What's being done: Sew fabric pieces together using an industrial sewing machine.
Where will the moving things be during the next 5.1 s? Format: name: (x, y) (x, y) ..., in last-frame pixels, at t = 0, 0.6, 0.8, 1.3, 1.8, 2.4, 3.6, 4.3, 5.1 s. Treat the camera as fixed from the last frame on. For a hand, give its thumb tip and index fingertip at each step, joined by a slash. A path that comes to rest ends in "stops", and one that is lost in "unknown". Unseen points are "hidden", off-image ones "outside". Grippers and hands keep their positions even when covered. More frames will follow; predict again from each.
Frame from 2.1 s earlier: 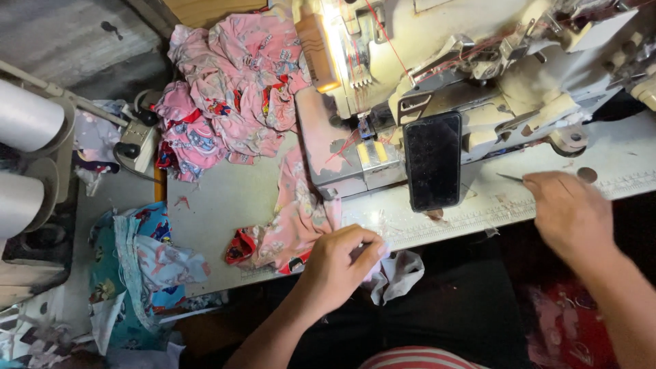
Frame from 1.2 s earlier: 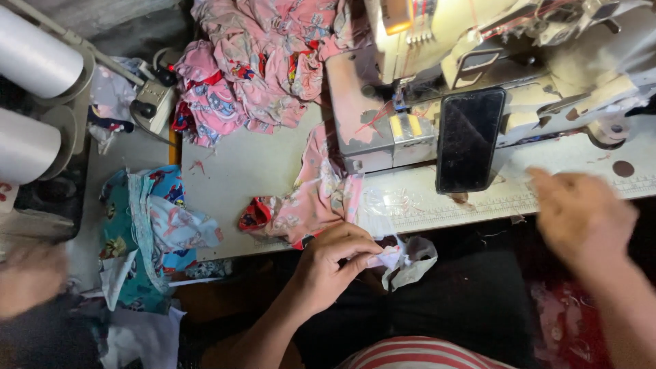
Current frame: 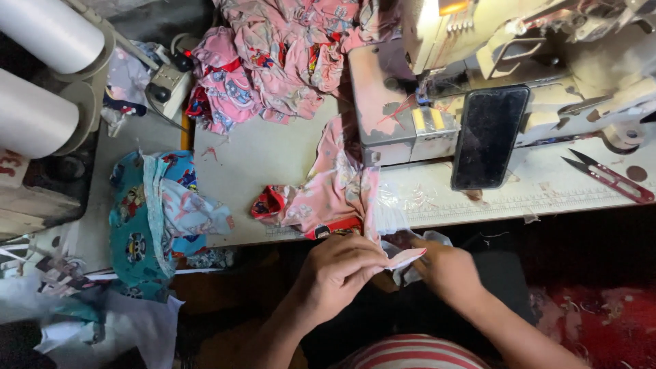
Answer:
small pink and red printed garment: (328, 195) (334, 196) (336, 195) (343, 200) (344, 197) (348, 199) (388, 172) (382, 177) (378, 174)
left hand: (384, 262)/(390, 260) (425, 259)/(412, 263) (429, 282)/(405, 281) (379, 267)/(367, 277) (392, 268)/(394, 254) (398, 275)/(399, 254) (405, 109)/(392, 120) (401, 115)/(401, 106) (395, 119)/(394, 115)
right hand: (410, 261)/(411, 246) (429, 276)/(428, 274) (434, 274)/(420, 272) (427, 270)/(425, 277) (425, 290)/(419, 271) (429, 274)/(424, 252) (419, 170)/(412, 194) (431, 204)/(425, 229) (414, 195)/(418, 179)

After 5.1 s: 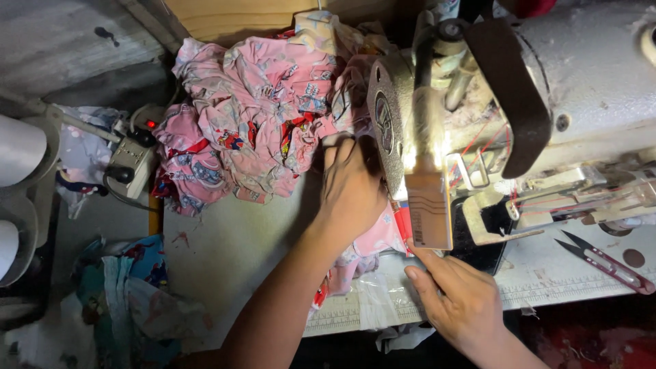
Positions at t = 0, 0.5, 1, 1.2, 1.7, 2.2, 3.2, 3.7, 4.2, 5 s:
small pink and red printed garment: (371, 241) (358, 238) (357, 241) (357, 262) (362, 246) (344, 291) (373, 253) (358, 235) (358, 235) (374, 238)
left hand: (385, 177)/(383, 170) (375, 175)/(376, 161) (389, 201)/(390, 199) (408, 219)/(406, 224) (394, 196)/(391, 195) (420, 225)/(414, 228) (406, 234)/(397, 224) (376, 194)/(363, 194) (378, 206)/(381, 200) (400, 225)/(394, 224)
right hand: (412, 269)/(415, 249) (412, 265)/(439, 279) (430, 253)/(417, 216) (428, 239)/(413, 221) (429, 227)/(427, 231) (410, 247)/(405, 249) (409, 282)/(402, 282) (403, 263)/(395, 261) (412, 249)/(403, 242) (414, 245)/(414, 262)

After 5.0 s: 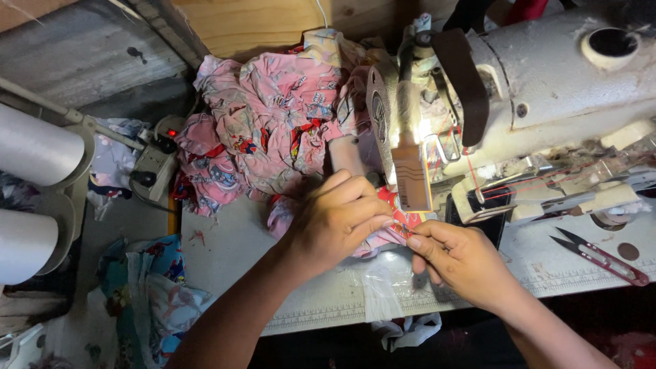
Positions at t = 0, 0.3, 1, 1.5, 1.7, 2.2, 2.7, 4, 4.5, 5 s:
small pink and red printed garment: (371, 234) (308, 218) (365, 255) (300, 225) (301, 224) (305, 231) (306, 235) (318, 224) (314, 228) (342, 235)
left hand: (393, 218)/(388, 218) (412, 243)/(394, 241) (387, 236)/(374, 223) (381, 235)/(374, 240) (396, 268)/(387, 260) (403, 261)/(391, 275) (403, 257)/(389, 264) (393, 184)/(384, 183) (392, 192)/(381, 193) (369, 157)/(367, 137)
right hand: (411, 242)/(412, 258) (399, 261)/(399, 263) (401, 285)/(396, 283) (398, 271)/(396, 265) (401, 279)/(399, 270) (411, 269)/(400, 259) (408, 263)/(404, 245) unknown

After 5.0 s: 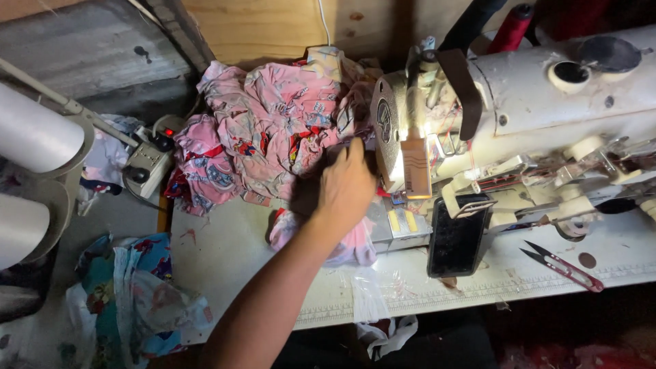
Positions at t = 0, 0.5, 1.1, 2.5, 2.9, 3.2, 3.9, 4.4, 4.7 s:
red-handled thread snips: (564, 268) (570, 269) (403, 251) (400, 273) (411, 297) (426, 274) (455, 285) (533, 257) (552, 264)
small pink and red printed garment: (333, 241) (353, 263) (354, 272) (336, 256) (335, 257) (333, 252) (341, 264) (341, 264) (335, 251)
left hand: (363, 168)/(362, 151) (339, 237)/(337, 224) (352, 265)/(349, 276) (380, 275)/(377, 272) (384, 271)/(385, 266) (367, 256)/(375, 259) (385, 321)/(387, 322) (378, 334)/(353, 347) (281, 227)/(270, 225)
right hand: (640, 264)/(624, 257) (570, 280)/(567, 272) (394, 259)/(398, 238) (396, 276)/(402, 260) (399, 285)/(399, 271) (409, 269)/(407, 258) (452, 284)/(461, 275) (522, 259)/(528, 244) (489, 266)/(496, 259)

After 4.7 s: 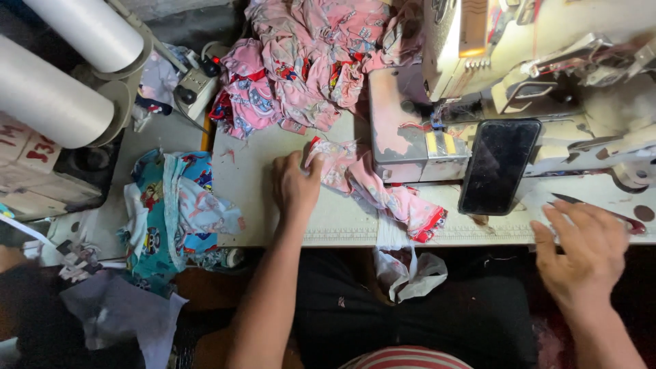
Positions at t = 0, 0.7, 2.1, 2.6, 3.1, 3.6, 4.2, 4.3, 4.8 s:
small pink and red printed garment: (371, 187) (345, 348) (396, 244) (362, 229) (377, 222) (405, 225) (428, 221) (433, 225) (405, 195)
left hand: (318, 163)/(307, 162) (263, 218)/(288, 197) (350, 154)/(358, 145) (384, 237)/(380, 248) (418, 261)/(420, 241) (403, 261)/(416, 252) (396, 254)/(396, 246) (399, 256)/(401, 249) (424, 127)/(412, 132)
right hand: (536, 218)/(545, 212) (369, 301)/(352, 259) (469, 271)/(465, 274) (433, 246)/(439, 263) (462, 274)/(446, 253) (456, 275)/(449, 252) (471, 263)/(464, 241) (470, 266)/(464, 242) (437, 190)/(419, 206)

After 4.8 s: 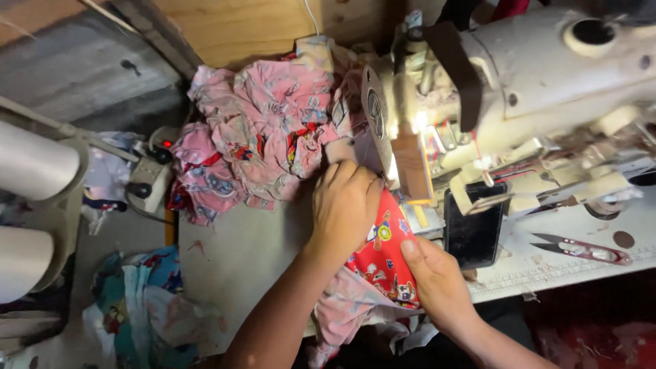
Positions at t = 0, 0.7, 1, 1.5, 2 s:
small pink and red printed garment: (369, 272) (374, 245) (370, 239) (367, 215) (369, 222)
left hand: (379, 182)/(369, 187) (388, 163)/(394, 139) (389, 154)/(380, 131) (338, 166)/(327, 175) (350, 304)/(356, 299)
right hand: (405, 242)/(392, 257) (416, 248)/(408, 264) (417, 251)/(411, 274) (415, 211)/(406, 259) (382, 262)/(381, 256)

